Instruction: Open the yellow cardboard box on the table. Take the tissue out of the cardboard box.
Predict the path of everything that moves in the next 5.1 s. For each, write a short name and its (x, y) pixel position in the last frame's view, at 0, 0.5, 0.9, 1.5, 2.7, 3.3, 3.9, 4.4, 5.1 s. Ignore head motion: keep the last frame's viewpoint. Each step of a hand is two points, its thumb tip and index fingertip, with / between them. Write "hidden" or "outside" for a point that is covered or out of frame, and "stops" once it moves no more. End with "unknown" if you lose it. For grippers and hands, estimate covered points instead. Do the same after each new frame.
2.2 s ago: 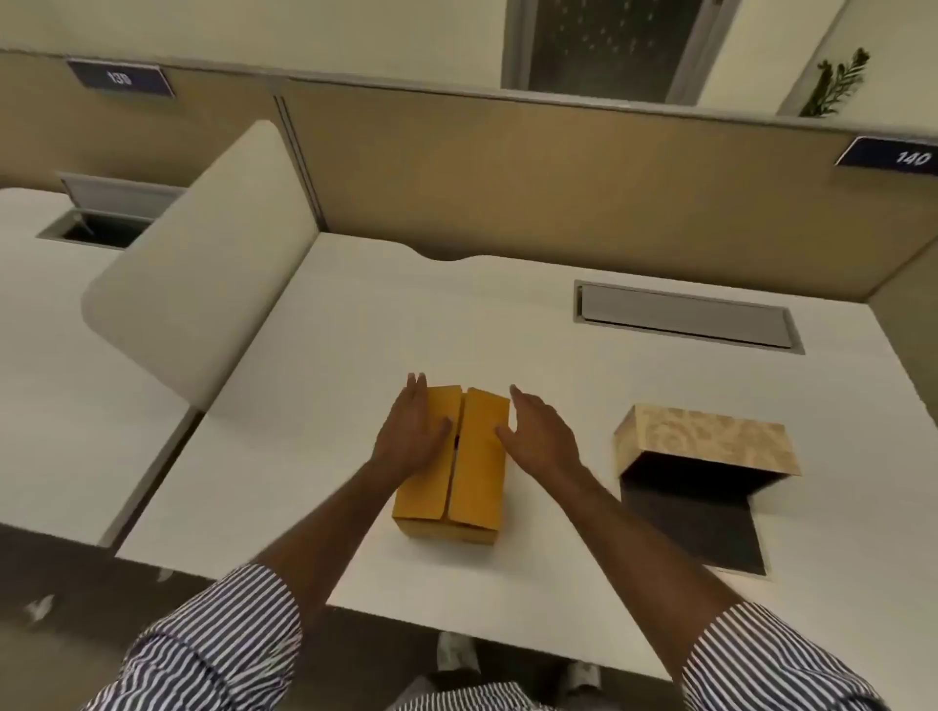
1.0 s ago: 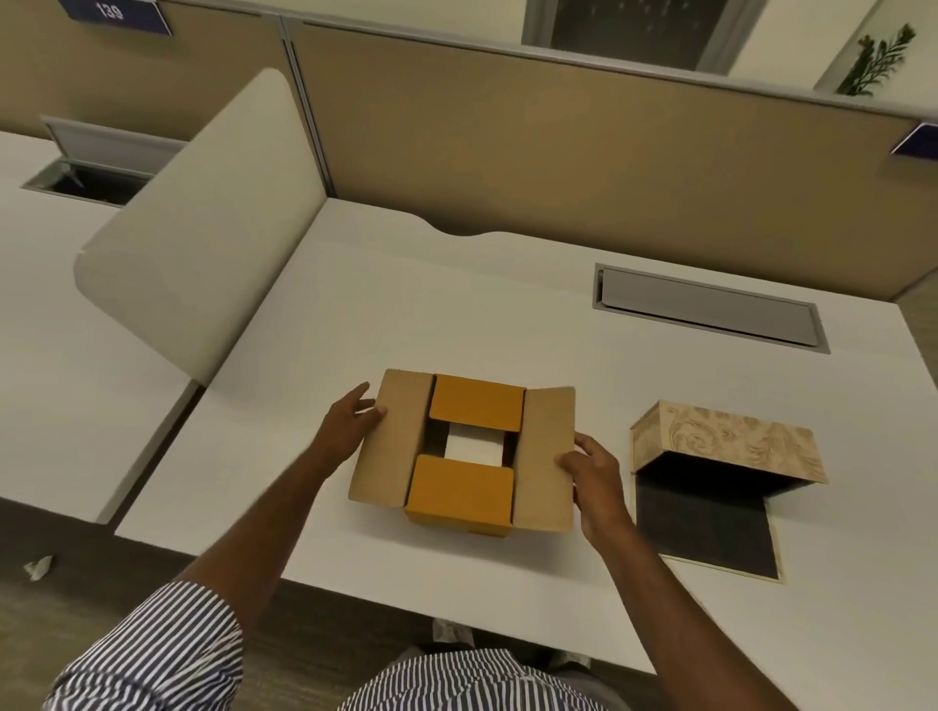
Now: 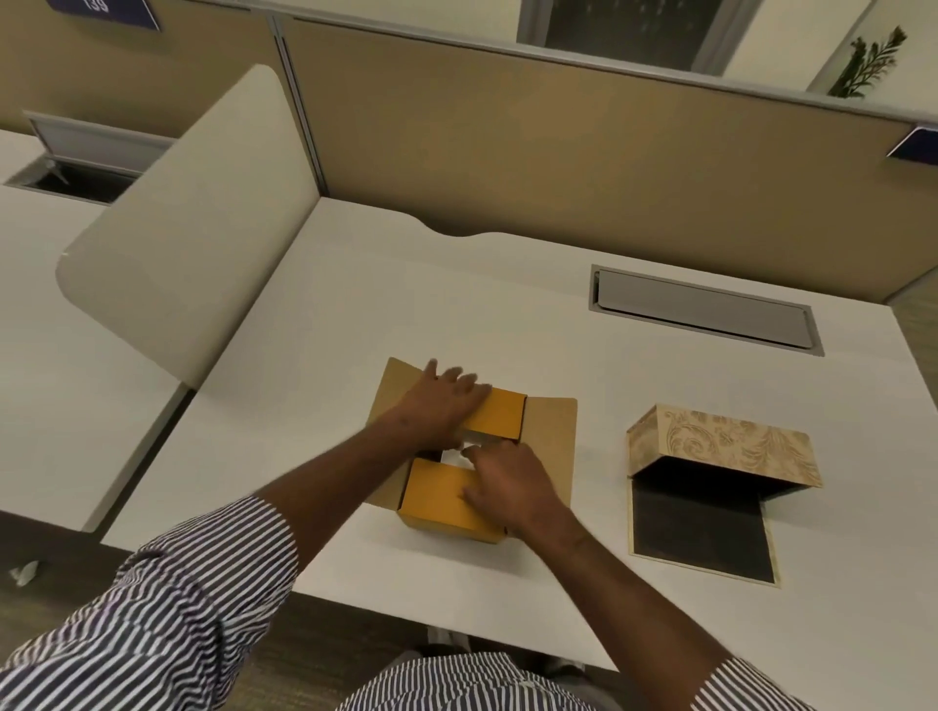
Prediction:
stack of white tissues: (459, 456) (459, 456) (459, 456) (459, 456) (481, 469) (484, 458) (485, 457) (500, 398) (649, 346)
left hand: (470, 438)/(485, 381) (473, 365)/(476, 328) (476, 364)/(441, 312) (480, 443)/(478, 437) (495, 471)/(436, 445) (492, 429)/(452, 421) (459, 418)/(450, 406) (535, 409)/(447, 334) (610, 383)/(610, 265)
right hand: (458, 483)/(458, 445) (444, 521)/(447, 502) (438, 563)/(442, 550) (494, 420)/(477, 418) (501, 442)/(454, 432) (489, 436)/(454, 423) (494, 422)/(446, 410) (510, 377)/(456, 347) (661, 365)/(663, 301)

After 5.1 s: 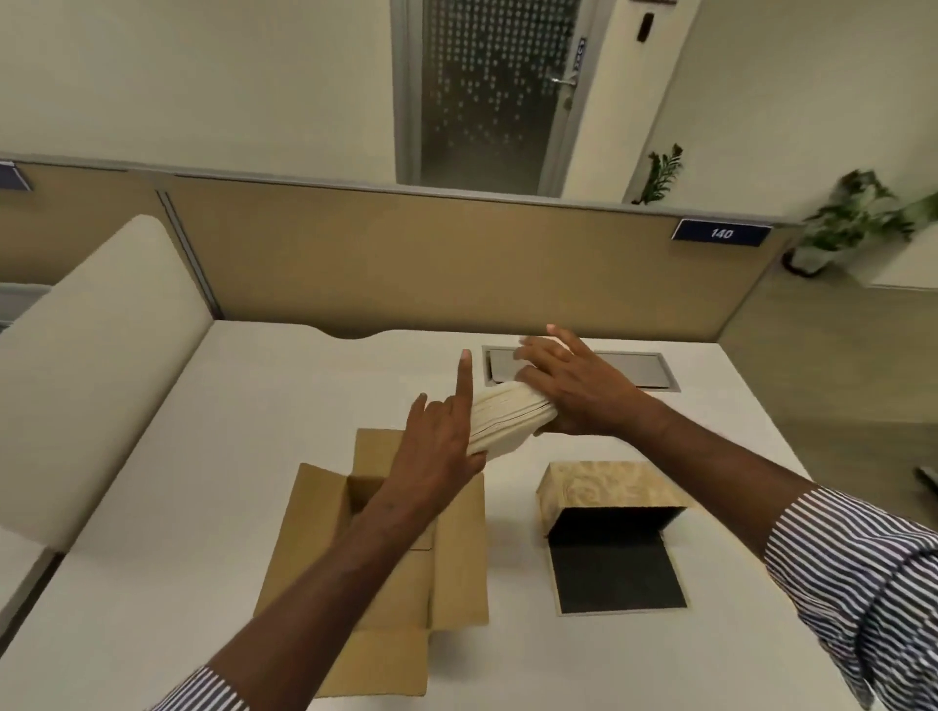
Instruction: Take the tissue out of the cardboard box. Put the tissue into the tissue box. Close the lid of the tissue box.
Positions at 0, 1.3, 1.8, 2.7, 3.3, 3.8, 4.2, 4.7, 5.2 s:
stack of white tissues: (506, 416) (689, 574) (673, 561) (694, 548) (687, 538) (704, 532) (707, 539) (724, 539) (735, 539)
left hand: (493, 453)/(463, 356) (618, 606)/(624, 523) (596, 596)/(590, 536) (592, 557)/(569, 544) (587, 544)/(539, 534) (594, 547)/(521, 508) (584, 549)/(533, 516) (583, 555)/(556, 532) (579, 549)/(549, 528)
right hand: (534, 429)/(523, 374) (661, 610)/(654, 557) (657, 602)/(640, 546) (675, 573)/(673, 533) (665, 556)/(677, 535) (667, 558)/(710, 521) (669, 557)/(700, 524) (678, 555)/(682, 539) (687, 550)/(690, 533)

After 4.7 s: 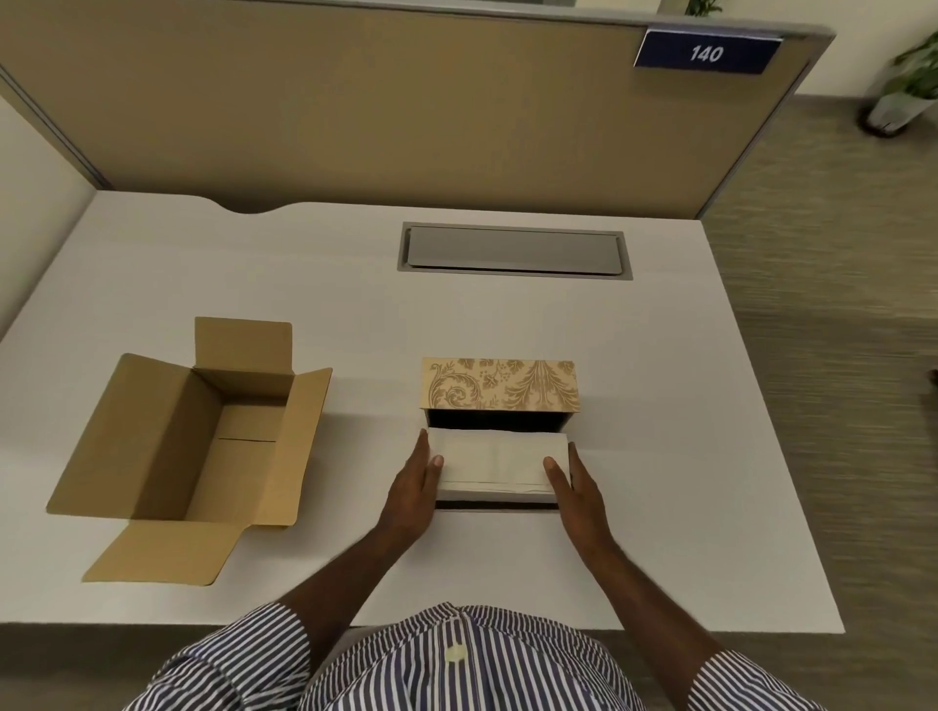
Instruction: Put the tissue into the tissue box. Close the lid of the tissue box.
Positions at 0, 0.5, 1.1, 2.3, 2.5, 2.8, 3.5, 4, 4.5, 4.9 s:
stack of white tissues: (497, 463) (494, 466) (497, 504) (497, 504) (497, 504) (497, 504) (496, 487) (498, 475) (499, 473) (501, 467)
beige patterned tissue box: (500, 396) (500, 396) (499, 392) (500, 441) (500, 448) (500, 449) (504, 427) (502, 417) (503, 417) (500, 428)
left hand: (438, 457)/(423, 431) (433, 450)/(415, 427) (447, 347)/(412, 341) (430, 437)/(416, 418) (430, 458)/(416, 432) (426, 459)/(413, 434) (446, 387)/(439, 392) (447, 375)/(435, 387) (446, 376)/(435, 386) (446, 390)/(425, 372)
right hand: (547, 460)/(567, 442) (558, 455)/(576, 437) (541, 362)/(572, 349) (565, 448)/(577, 436) (565, 462)/(578, 454) (569, 456)/(578, 455) (486, 513)/(474, 485) (490, 504)/(453, 446) (481, 502)/(453, 442) (576, 390)/(595, 368)

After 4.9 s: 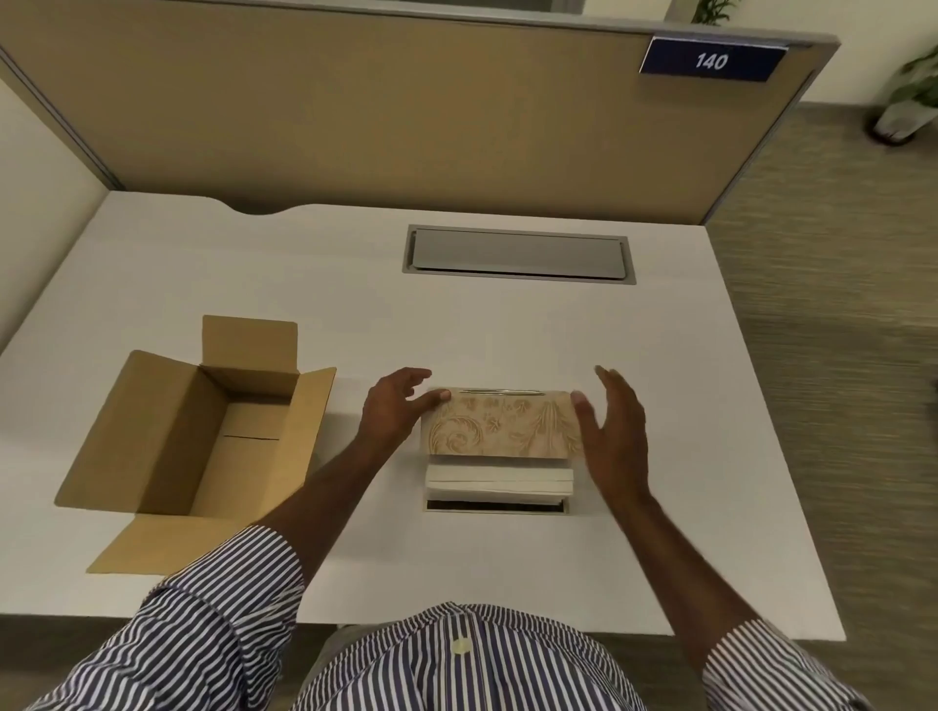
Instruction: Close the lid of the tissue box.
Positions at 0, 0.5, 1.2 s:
beige patterned tissue box: (501, 430) (501, 459) (499, 464)
left hand: (449, 391)/(428, 373) (446, 485)/(371, 413) (449, 499)/(376, 409)
right hand: (578, 392)/(596, 372) (546, 457)/(598, 435) (540, 470)/(608, 419)

